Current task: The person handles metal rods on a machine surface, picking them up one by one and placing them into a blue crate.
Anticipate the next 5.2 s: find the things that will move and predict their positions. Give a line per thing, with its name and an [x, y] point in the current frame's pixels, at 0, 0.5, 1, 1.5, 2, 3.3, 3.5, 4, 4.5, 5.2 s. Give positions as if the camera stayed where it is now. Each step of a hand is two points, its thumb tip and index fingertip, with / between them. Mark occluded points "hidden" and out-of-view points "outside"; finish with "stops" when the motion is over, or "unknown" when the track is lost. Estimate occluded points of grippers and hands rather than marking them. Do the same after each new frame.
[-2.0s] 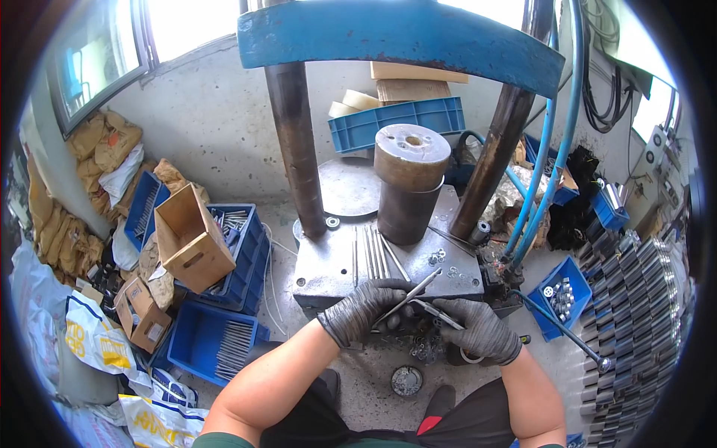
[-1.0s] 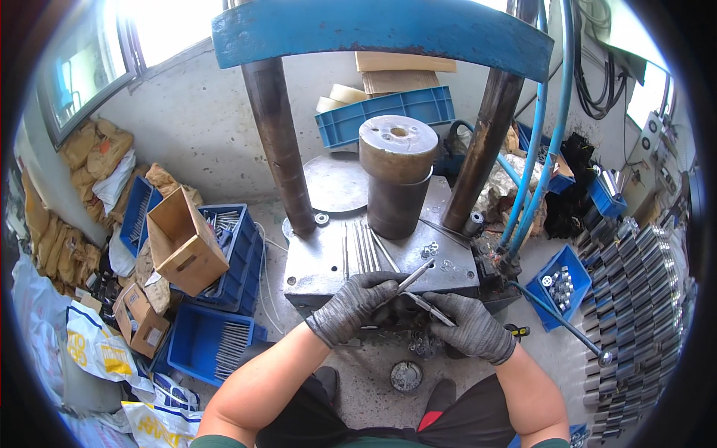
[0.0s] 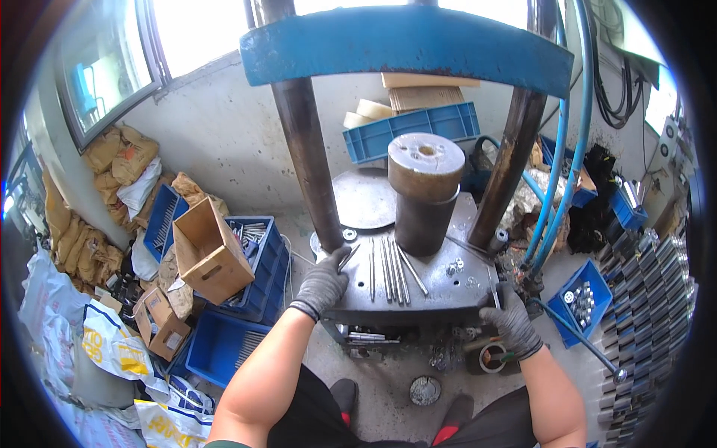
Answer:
metal pliers: [495, 293] [486, 294] [466, 301] [492, 292] [496, 287] [454, 303] [447, 305] [444, 304] [482, 294] [461, 322]
steel rod: [372, 270] [372, 270] [372, 270] [357, 256] [366, 260] [399, 288] [396, 288] [397, 288] [419, 291] [434, 308]
left hand: [344, 274]/[347, 253] [338, 272]/[341, 264] [372, 276]/[364, 257] [352, 258]/[345, 234] [377, 261]/[373, 258] [417, 279]/[416, 282] [415, 282]/[413, 283] [417, 284]/[415, 286] [415, 297]/[417, 293] [425, 308]/[437, 297]
right hand: [482, 313]/[486, 297] [483, 299]/[485, 287] [471, 308]/[476, 300] [481, 297]/[484, 293] [470, 305]/[477, 286] [467, 320]/[459, 285] [465, 320]/[452, 290] [465, 319]/[451, 291] [480, 312]/[477, 284] [468, 340]/[455, 314]

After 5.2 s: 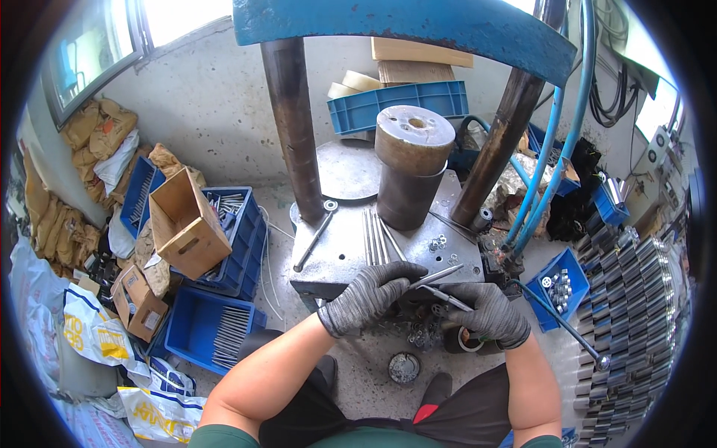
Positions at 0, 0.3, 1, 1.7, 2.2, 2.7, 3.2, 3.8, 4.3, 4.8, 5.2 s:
metal pliers: [446, 298] [438, 305] [451, 283] [464, 271] [465, 267] [462, 257] [458, 268] [467, 263] [474, 251] [437, 283] [440, 285]
steel rod: [420, 283] [424, 281] [385, 241] [373, 240] [381, 245] [411, 260] [425, 273] [399, 253] [388, 252] stops
left hand: [411, 283]/[423, 272] [411, 284]/[427, 272] [381, 261]/[396, 235] [378, 254]/[387, 229] [390, 261]/[398, 235] [429, 272]/[424, 260] [431, 282]/[430, 272] [413, 266]/[411, 260] [406, 262]/[406, 258] stops
right hand: [453, 317]/[440, 291] [444, 322]/[430, 293] [450, 294]/[449, 279] [464, 275]/[471, 268] [462, 272]/[467, 265] [442, 275]/[448, 266] [441, 284]/[446, 273] [463, 268]/[467, 259] [466, 275]/[472, 243] [452, 299]/[440, 268] [453, 297]/[442, 268]

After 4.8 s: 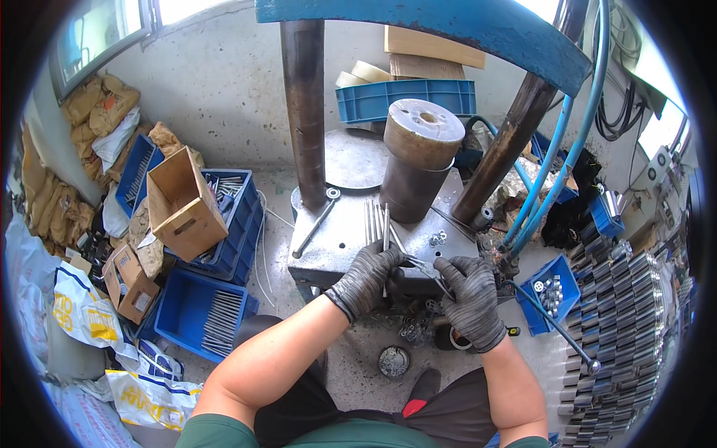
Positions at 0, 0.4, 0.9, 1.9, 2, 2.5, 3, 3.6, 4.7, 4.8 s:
metal pliers: [436, 278] [438, 280] [465, 272] [446, 300] [445, 301] [440, 295] [480, 257] [466, 267] [483, 261] [497, 257]
steel rod: [385, 246] [389, 245] [402, 254] [414, 285] [415, 287] [409, 277] [358, 228] [327, 224] stops
steel rod: hidden hidden hidden [369, 233] [369, 233] [369, 233] [369, 233] [369, 233] [354, 227] [351, 228]
left hand: [406, 253]/[400, 252] [405, 251]/[404, 251] [398, 260]/[406, 245] [417, 280]/[423, 278] [417, 281]/[424, 280] [408, 272]/[420, 272] [357, 236]/[362, 218] [333, 235]/[335, 223] [355, 241]/[350, 216] [352, 234]/[346, 209]
right hand: [450, 294]/[440, 263] [450, 292]/[441, 262] [458, 286]/[461, 257] [453, 318]/[441, 287] [452, 320]/[441, 290] [441, 319]/[430, 288] [465, 275]/[469, 262] [465, 271]/[469, 262] [472, 272]/[476, 263] [477, 269]/[484, 259]

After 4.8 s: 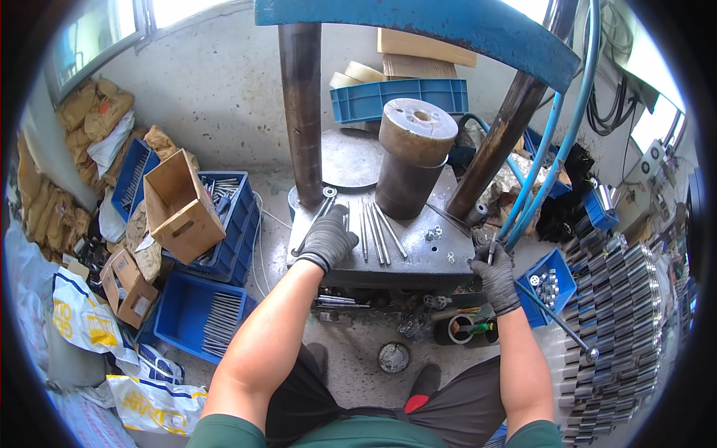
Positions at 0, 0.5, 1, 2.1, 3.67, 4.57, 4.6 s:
metal pliers: [492, 251] [476, 259] [459, 263] [427, 277] [441, 294] [425, 293] [428, 291]
steel rod: [364, 230] [366, 218] [417, 268] [379, 243] [421, 274] [408, 254] [406, 251]
left hand: [348, 232]/[341, 208] [378, 235]/[379, 223] [427, 283]/[426, 277] [396, 252]/[393, 254] [411, 274]/[420, 265] [392, 258]/[408, 248] [390, 257]/[405, 245]
right hand: [472, 263]/[479, 253] [450, 275]/[459, 258] [433, 282]/[440, 264] [436, 294]/[431, 260] [446, 310]/[432, 282] [422, 312]/[409, 289] [422, 309]/[412, 284]

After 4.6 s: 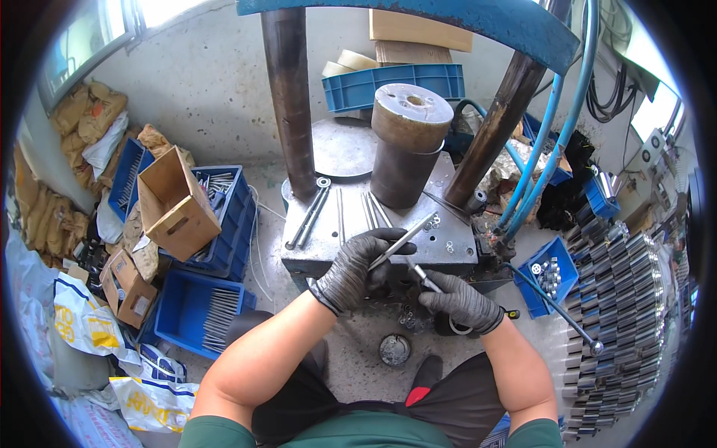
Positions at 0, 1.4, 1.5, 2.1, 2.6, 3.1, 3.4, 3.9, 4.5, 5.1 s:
metal pliers: [428, 282] [451, 264] [452, 264] [438, 265] [428, 268] [463, 257] [463, 262] [462, 270] [442, 287] [438, 288]
steel rod: [403, 241] [413, 251] [418, 259] [381, 230] [380, 230] [398, 241] [406, 245] [410, 258] [414, 270] [405, 265]
left hand: [387, 247]/[403, 235] [423, 267]/[422, 260] [427, 273]/[424, 265] [400, 243]/[402, 247] [396, 242]/[394, 244] [400, 247]/[406, 233] [398, 256]/[407, 237] [396, 263]/[411, 249] [411, 266]/[421, 263] [404, 259]/[414, 261]
right hand: [422, 301]/[411, 275] [432, 279]/[439, 269] [431, 279]/[437, 270] [443, 286]/[447, 244] [437, 286]/[434, 253] [457, 268]/[459, 244] [460, 273]/[460, 247] [463, 287]/[455, 262] [446, 302]/[438, 274] [438, 307]/[424, 279]

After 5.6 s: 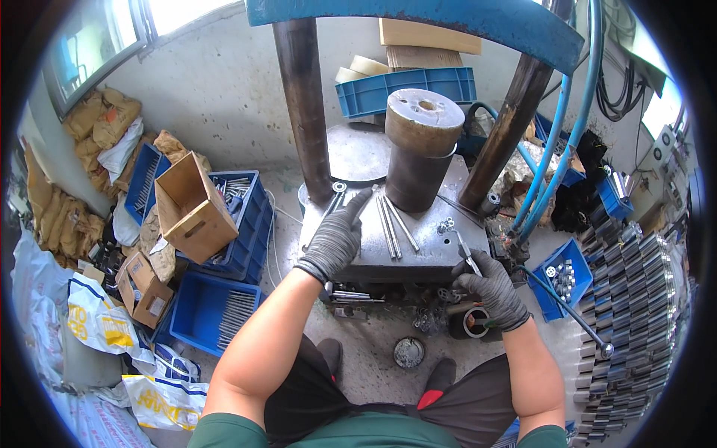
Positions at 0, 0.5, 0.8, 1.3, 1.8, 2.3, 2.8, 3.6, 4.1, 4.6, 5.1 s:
metal pliers: [468, 255] [487, 248] [481, 251] [463, 248] [468, 257] [478, 245] [459, 251] [436, 268] [442, 268] [473, 253] [462, 278]
steel rod: [355, 224] [355, 224] [355, 224] [353, 230] [368, 209] [398, 229] [420, 246] [383, 235] [396, 230] [410, 247] [420, 263]
left hand: [356, 229]/[366, 202] [333, 225]/[336, 212] [354, 254]/[361, 246] [376, 245]/[384, 234] [370, 222]/[365, 217] [411, 241]/[408, 234] [431, 257]/[429, 258] [402, 240]/[396, 242] [407, 243]/[407, 251] [407, 252]/[406, 247] [413, 264]/[419, 251]
right hand: [460, 282]/[456, 264] [472, 270]/[474, 253] [475, 260]/[476, 248] [472, 260]/[471, 248] [469, 265]/[475, 254] [455, 259]/[463, 251] [437, 263]/[442, 250] [449, 280]/[439, 250] [453, 276]/[444, 250] [467, 268]/[468, 242] [464, 293]/[455, 267]

